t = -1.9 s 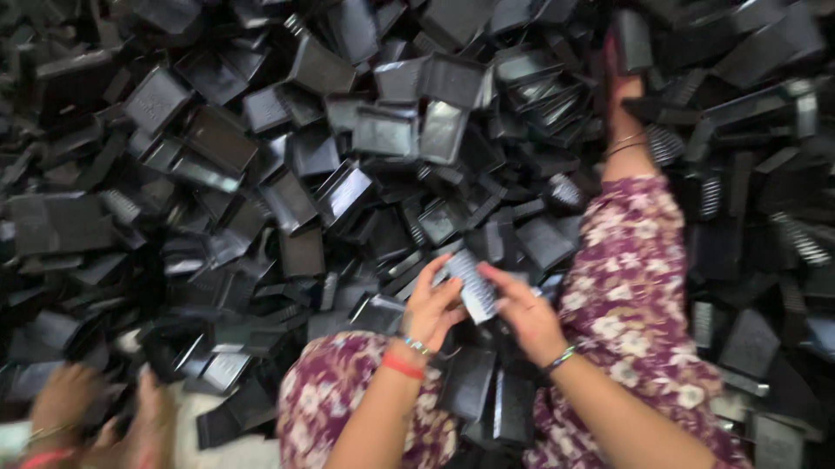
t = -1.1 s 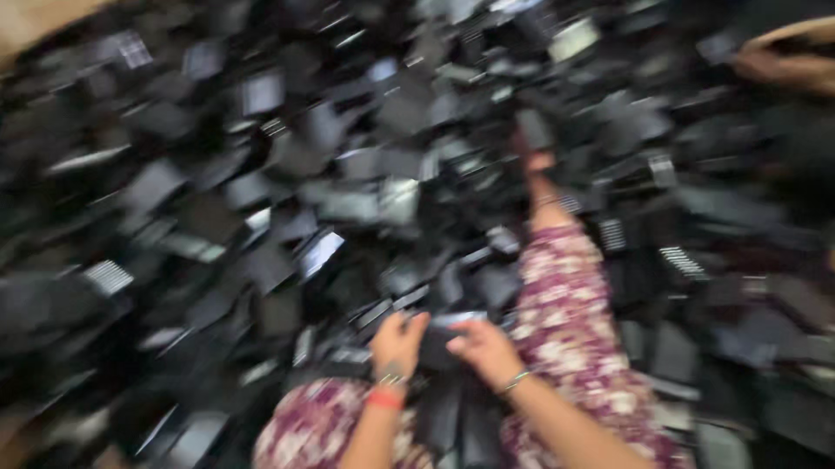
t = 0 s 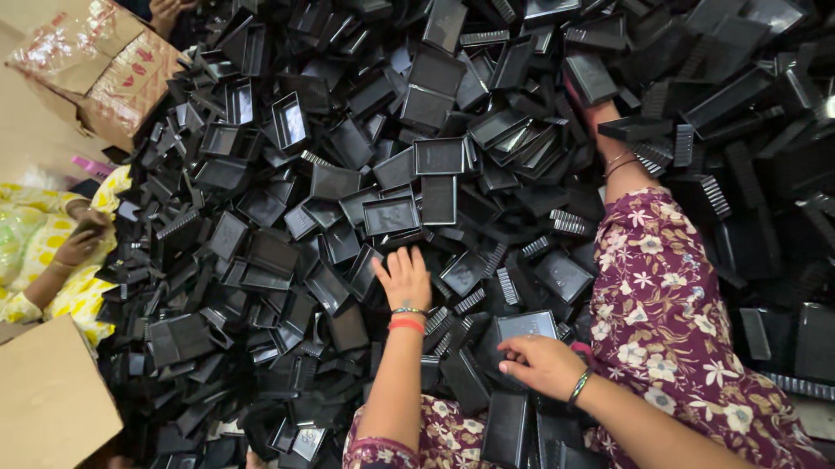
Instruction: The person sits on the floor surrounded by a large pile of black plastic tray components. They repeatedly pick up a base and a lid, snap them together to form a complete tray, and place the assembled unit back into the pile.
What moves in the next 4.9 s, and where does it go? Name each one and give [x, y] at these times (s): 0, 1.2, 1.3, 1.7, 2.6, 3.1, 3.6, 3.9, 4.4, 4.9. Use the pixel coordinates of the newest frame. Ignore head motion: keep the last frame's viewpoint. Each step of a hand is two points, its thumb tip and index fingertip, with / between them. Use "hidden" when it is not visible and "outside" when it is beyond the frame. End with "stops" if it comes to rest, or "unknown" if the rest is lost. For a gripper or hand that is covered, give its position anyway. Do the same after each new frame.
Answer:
black plastic tray base: hidden [501, 335] [524, 334] [524, 312] [511, 325] [583, 443] stops
black plastic tray lid: hidden [433, 330] [433, 330] [444, 312] [509, 329] hidden hidden hidden hidden hidden
left hand: [418, 260]/[414, 244] [490, 372]/[477, 348] [485, 353]/[477, 337] [460, 322]/[431, 292] [489, 315]/[493, 308] [413, 337]/[411, 327] [412, 363]/[412, 351] [438, 385]/[423, 372] [437, 350]/[431, 352] [396, 233]/[390, 227]
right hand: [504, 366]/[502, 349] [515, 354]/[502, 307] [521, 330]/[509, 315] [528, 319]/[522, 297] [538, 322]/[536, 297] [540, 334]/[518, 333] [534, 326]/[523, 325] [529, 335]/[519, 329] [520, 348]/[515, 308] [541, 323]/[540, 306]

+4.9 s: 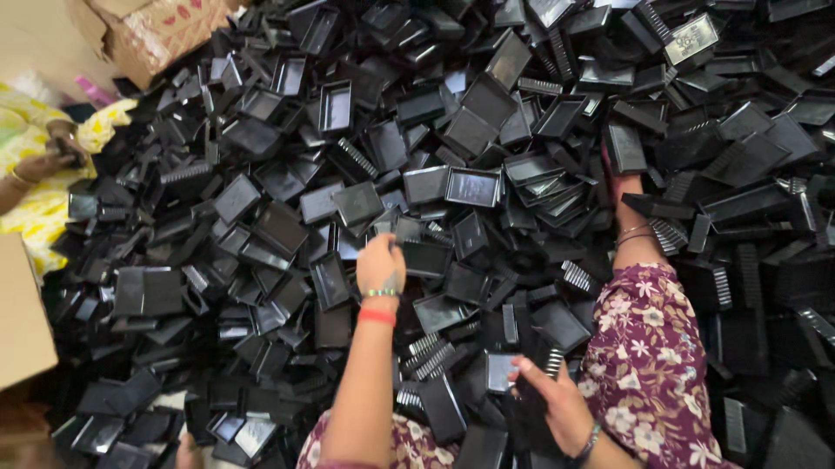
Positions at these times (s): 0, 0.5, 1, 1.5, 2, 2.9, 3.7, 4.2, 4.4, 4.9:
black ribbed tray base: [538, 378] [530, 383] [531, 377] [521, 350] [484, 347] [507, 373] [541, 348] [509, 356] [517, 354] [500, 376]
black plastic tray lid: hidden [361, 213] [370, 356] [399, 364] [462, 358] [434, 363] hidden hidden hidden hidden
black plastic tray lid: hidden hidden hidden hidden hidden hidden hidden [442, 371] [461, 374] [472, 365]
left hand: [402, 243]/[397, 235] [412, 238]/[390, 225] [378, 358]/[357, 343] [416, 379]/[406, 344] [464, 364]/[452, 333] [439, 377]/[424, 362] [411, 373]/[399, 356] [428, 360]/[425, 338] [461, 388]/[447, 341] [483, 398]/[457, 337]
right hand: [524, 367]/[524, 350] [512, 376]/[509, 371] [518, 369]/[518, 364] [520, 375]/[509, 343] [506, 376]/[495, 345] [506, 407]/[514, 346] [541, 367]/[544, 338] [509, 383]/[516, 349] [509, 376]/[521, 342] [510, 391]/[496, 365]

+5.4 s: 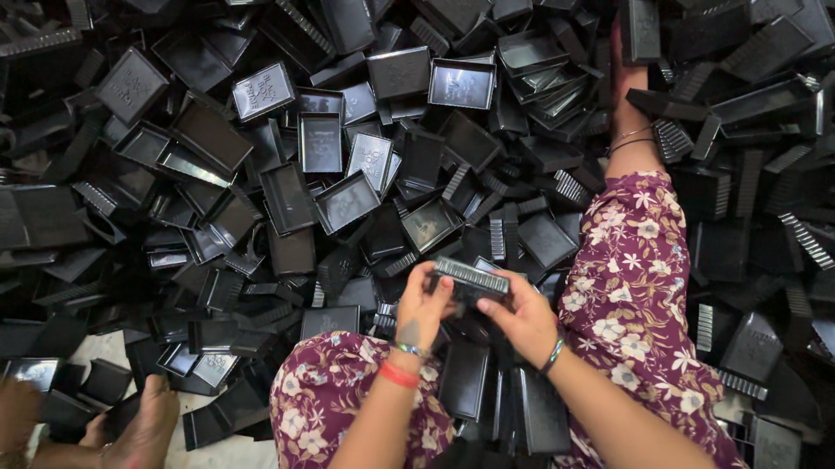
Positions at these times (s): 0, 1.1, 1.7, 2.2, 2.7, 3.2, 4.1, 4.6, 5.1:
black ribbed tray base: [470, 280] [567, 437] stops
black ribbed tray base: hidden hidden [496, 268] [471, 289] [467, 286] [466, 289] [479, 268] [482, 266] [467, 274]
black plastic tray lid: hidden hidden hidden hidden hidden [316, 83] [294, 93] [348, 290] [448, 269]
left hand: [450, 280]/[441, 264] [412, 267]/[404, 257] [374, 133]/[362, 130] [373, 135]/[347, 109] [369, 136]/[319, 89] [370, 143]/[322, 98] [319, 124]/[282, 86] [340, 296]/[329, 269] [455, 278]/[444, 237]
right hand: [481, 306]/[485, 272] [501, 279]/[492, 272] [485, 297]/[507, 244] [467, 311]/[477, 268] [463, 308]/[474, 268] [462, 312]/[474, 276] [478, 275]/[477, 251] [488, 272]/[479, 246] [482, 296]/[479, 256]

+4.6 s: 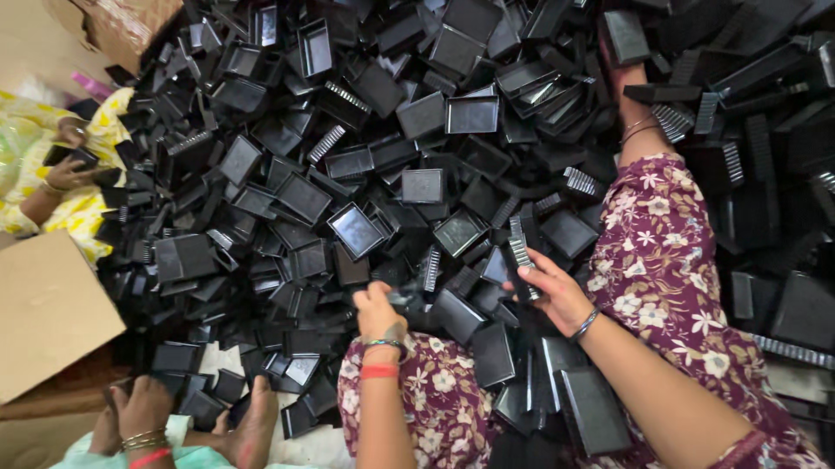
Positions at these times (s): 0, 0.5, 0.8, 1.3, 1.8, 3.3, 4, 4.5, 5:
black ribbed tray base: [519, 267] [504, 274] [518, 275] [519, 281] [537, 259] [527, 276] [523, 268] [522, 273] [530, 276]
black plastic tray lid: [404, 302] [487, 272] [500, 278] [501, 280] [513, 273] [457, 307] hidden hidden hidden
left hand: [398, 308]/[387, 284] [492, 278]/[481, 245] [499, 280]/[495, 250] [502, 274]/[487, 258] [505, 276]/[495, 252] [456, 320]/[438, 298] [506, 272]/[487, 247] [511, 284]/[488, 245] [521, 282]/[504, 245]
right hand: [523, 270]/[515, 250] [519, 293]/[514, 258] [523, 292]/[524, 255] [520, 316]/[520, 264] [543, 277]/[536, 248] [551, 265]/[519, 274] [531, 286]/[524, 256] [537, 291]/[529, 261] [542, 296]/[534, 258]

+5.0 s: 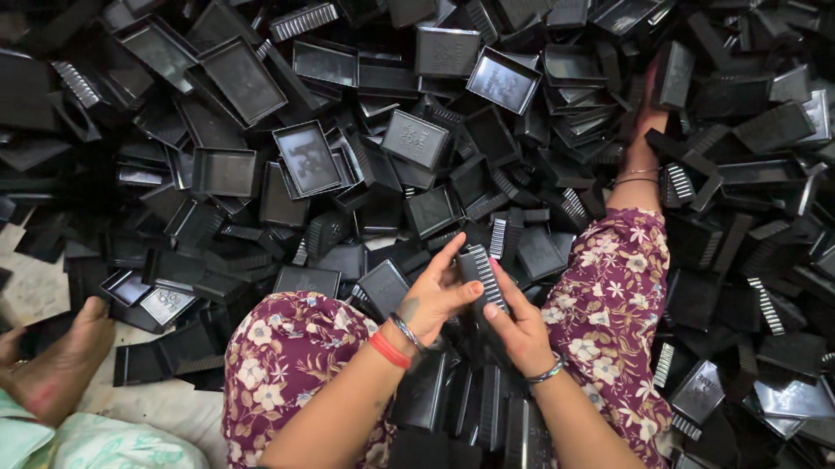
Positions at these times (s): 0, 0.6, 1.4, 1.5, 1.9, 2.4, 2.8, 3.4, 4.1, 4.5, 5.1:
black plastic tray base: hidden hidden hidden hidden [454, 261] [487, 268] [491, 265] [485, 287] [500, 291] [470, 281] [417, 364]
left hand: [477, 288]/[464, 237] [471, 257]/[445, 266] [424, 198]/[422, 187] [414, 181]/[413, 175] [463, 261]/[464, 252] [406, 184]/[388, 125] [473, 317]/[467, 261] [458, 300]/[462, 278] [478, 318]/[449, 232] [469, 292]/[455, 257] [416, 258]/[427, 228]
right hand: [488, 306]/[491, 263] [487, 308]/[489, 276] [482, 282]/[465, 282] [467, 287]/[455, 285] [462, 302]/[512, 250] [485, 278]/[481, 257] [509, 277]/[501, 245] [538, 301]/[486, 285] [514, 306]/[501, 275] [481, 320]/[495, 268] [539, 264]/[500, 267]

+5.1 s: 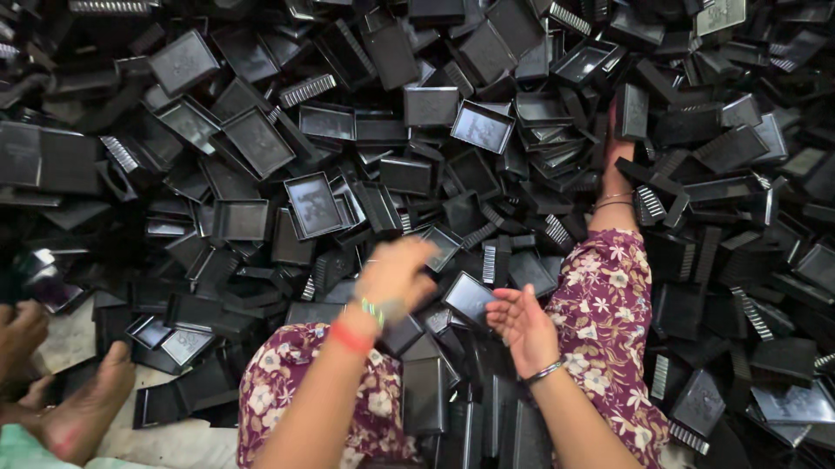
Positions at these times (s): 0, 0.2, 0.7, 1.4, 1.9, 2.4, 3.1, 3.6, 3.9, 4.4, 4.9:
black ribbed tray base: [376, 208] [369, 202] [506, 303] [467, 299] [432, 404] hidden hidden hidden hidden hidden hidden
black plastic tray lid: hidden hidden [386, 162] [446, 306] hidden hidden hidden hidden hidden hidden hidden
black plastic tray half: hidden hidden hidden hidden hidden hidden [410, 200] [455, 307] [464, 266] [467, 284] [490, 282]
left hand: [417, 289]/[425, 260] [405, 229]/[395, 220] [402, 184]/[406, 162] [460, 314]/[437, 276] [442, 353]/[441, 354] [428, 210]/[418, 195] [403, 207]/[400, 204] [422, 291]/[430, 281] [443, 247]/[443, 231] [403, 275]/[400, 238] [436, 290]/[435, 280]
right hand: [534, 288]/[498, 294] [502, 300]/[493, 289] [503, 306]/[495, 289] [469, 334]/[469, 290] [504, 305]/[477, 290] [497, 291]/[479, 292] [471, 303]/[459, 302] [499, 305]/[454, 286] [452, 282]/[446, 258] [470, 299]/[469, 275] [512, 290]/[500, 281]

